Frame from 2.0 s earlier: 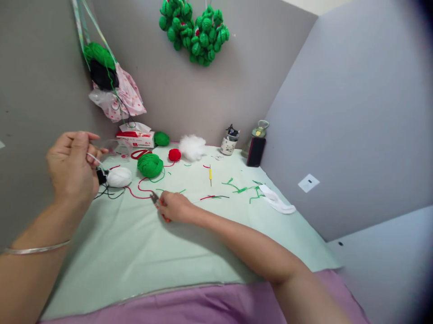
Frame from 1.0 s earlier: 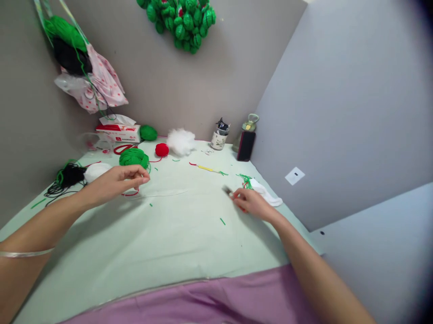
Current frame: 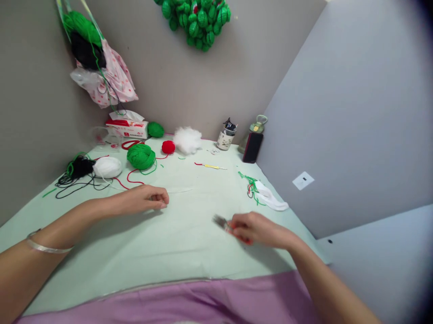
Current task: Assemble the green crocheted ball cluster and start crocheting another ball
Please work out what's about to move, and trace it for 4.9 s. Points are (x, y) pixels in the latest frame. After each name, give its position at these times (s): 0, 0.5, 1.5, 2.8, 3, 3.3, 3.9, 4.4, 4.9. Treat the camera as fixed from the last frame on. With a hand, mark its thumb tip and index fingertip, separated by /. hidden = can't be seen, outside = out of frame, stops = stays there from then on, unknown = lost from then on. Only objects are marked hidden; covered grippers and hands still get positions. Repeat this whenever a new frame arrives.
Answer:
orange thread snips: (229, 228) (219, 176) (198, 189) (198, 189) (198, 189) (194, 189) (220, 172) stops
yellow crochet hook: (212, 167) (212, 167) (226, 163) (165, 175) (175, 179) (172, 182) (183, 192) (188, 187) (196, 182)
bunch of green and red yarn scraps: (250, 185) hidden hidden (242, 190) (249, 190) stops
white yarn strand: (177, 190) (134, 199) stops
left hand: (166, 205)/(165, 209) (174, 204)/(174, 207) (206, 163)/(208, 161) (173, 166)/(172, 168) (180, 169)/(180, 172) (175, 171)/(176, 174) (187, 183)/(186, 186) (183, 177)/(183, 183) (181, 178)/(181, 177)
right hand: (241, 224)/(241, 229) (220, 179)/(220, 183) (232, 169)/(227, 167) (245, 169)/(240, 173) (229, 174)/(226, 174) (202, 193)/(199, 191) (212, 179)/(209, 180) (195, 193)/(195, 198) (204, 185)/(206, 183)

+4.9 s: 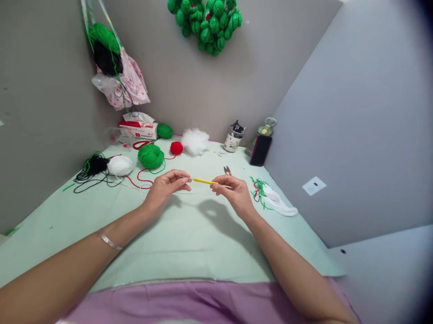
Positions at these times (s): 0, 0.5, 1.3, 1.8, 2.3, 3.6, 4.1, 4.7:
yellow crochet hook: (204, 182) (204, 182) (212, 185) (220, 181) (226, 179) (225, 190) stops
left hand: (190, 178)/(189, 177) (189, 178)/(187, 176) (197, 188)/(193, 191) (196, 188)/(193, 190) (189, 193)/(189, 194) (199, 191)/(197, 196) (196, 185)/(196, 192) (195, 183)/(196, 193)
right hand: (212, 186)/(213, 184) (214, 186)/(215, 182) (213, 184)/(207, 183) (220, 179)/(213, 181) (224, 174)/(217, 181) (211, 194)/(208, 192) (212, 192)/(210, 191) (211, 196)/(209, 195)

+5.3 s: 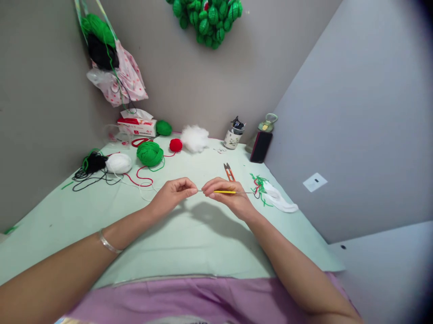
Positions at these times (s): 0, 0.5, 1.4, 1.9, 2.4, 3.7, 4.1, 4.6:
yellow crochet hook: (225, 192) (223, 184) (209, 184) (221, 178) (222, 178) (201, 202) (219, 180) (211, 188)
large green yarn ball: (150, 154) (150, 154) (150, 154) (154, 157) (161, 168) (169, 169) (157, 143) (162, 138)
loose coil of green yarn: hidden hidden hidden hidden hidden (181, 208) (186, 189) (189, 184)
left hand: (199, 188)/(195, 193) (157, 172)/(156, 173) (203, 210)/(200, 214) (157, 163)/(154, 146) (162, 172)/(161, 156) (161, 158)/(165, 166) (146, 150)/(155, 154) (190, 196)/(189, 195)
right hand: (209, 196)/(206, 195) (213, 183)/(207, 191) (194, 189)/(199, 196) (206, 178)/(205, 182) (206, 179)/(206, 181) (200, 205)/(196, 205) (207, 181)/(206, 172) (209, 191)/(203, 185)

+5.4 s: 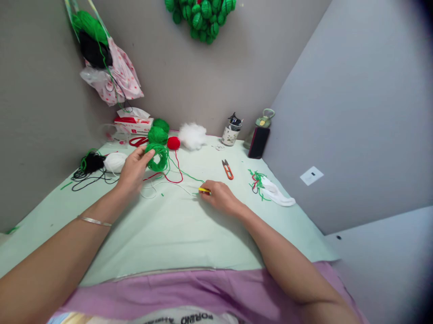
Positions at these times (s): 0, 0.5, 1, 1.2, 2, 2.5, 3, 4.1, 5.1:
yellow crochet hook: (204, 190) (221, 176) (211, 182) (219, 174) (209, 183) (214, 180) (215, 180) (224, 175) (209, 201)
loose coil of green yarn: (156, 157) (144, 163) stops
left hand: (157, 150)/(155, 149) (191, 173)/(192, 187) (192, 174)/(194, 179) (197, 180)/(196, 186) (197, 186)/(194, 189) (199, 187)/(198, 188) (202, 188)/(200, 188) (197, 182)/(192, 183) (195, 181)/(192, 177)
right hand: (204, 194)/(201, 197) (205, 176)/(204, 181) (199, 186)/(202, 192) (207, 177)/(208, 184) (195, 194)/(196, 191) (198, 183)/(200, 184) (198, 183)/(199, 184) (222, 164)/(210, 181) (200, 192)/(190, 188)

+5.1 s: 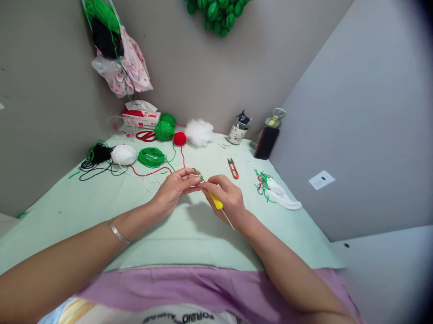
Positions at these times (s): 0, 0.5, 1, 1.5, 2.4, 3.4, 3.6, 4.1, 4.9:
yellow crochet hook: (216, 200) (224, 190) (223, 194) (233, 171) (237, 171) (248, 186) (244, 191) (261, 177) (257, 172)
left hand: (202, 178)/(198, 174) (205, 182)/(197, 179) (204, 182)/(197, 179) (205, 182)/(197, 177) (199, 162)/(195, 173) (219, 179)/(222, 167) (221, 183)/(218, 163) (216, 179)/(219, 162) (215, 180)/(219, 163)
right hand: (207, 190)/(197, 185) (212, 186)/(202, 183) (211, 189)/(200, 186) (219, 175)/(215, 179) (223, 173)/(218, 173) (227, 183)/(221, 177) (224, 186)/(217, 179) (240, 177)/(233, 175) (242, 173)/(236, 175)

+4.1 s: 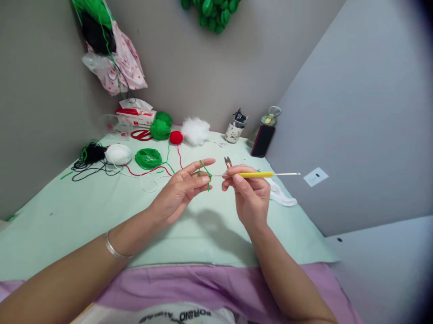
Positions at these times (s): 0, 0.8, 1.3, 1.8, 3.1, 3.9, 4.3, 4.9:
yellow crochet hook: (256, 175) (253, 170) (246, 179) (244, 194) (258, 183) (246, 191) (243, 191) (259, 172)
left hand: (212, 177)/(214, 160) (210, 179)/(215, 161) (215, 178)/(218, 164) (214, 178)/(216, 164) (214, 178)/(217, 167) (217, 183)/(220, 171) (217, 180)/(219, 171) (212, 178)/(215, 167)
right hand: (235, 175)/(229, 173) (237, 171)/(232, 173) (226, 179)/(219, 176) (224, 184)/(217, 179) (231, 180)/(224, 178) (222, 184)/(214, 178) (221, 184)/(213, 180) (240, 173)/(234, 173)

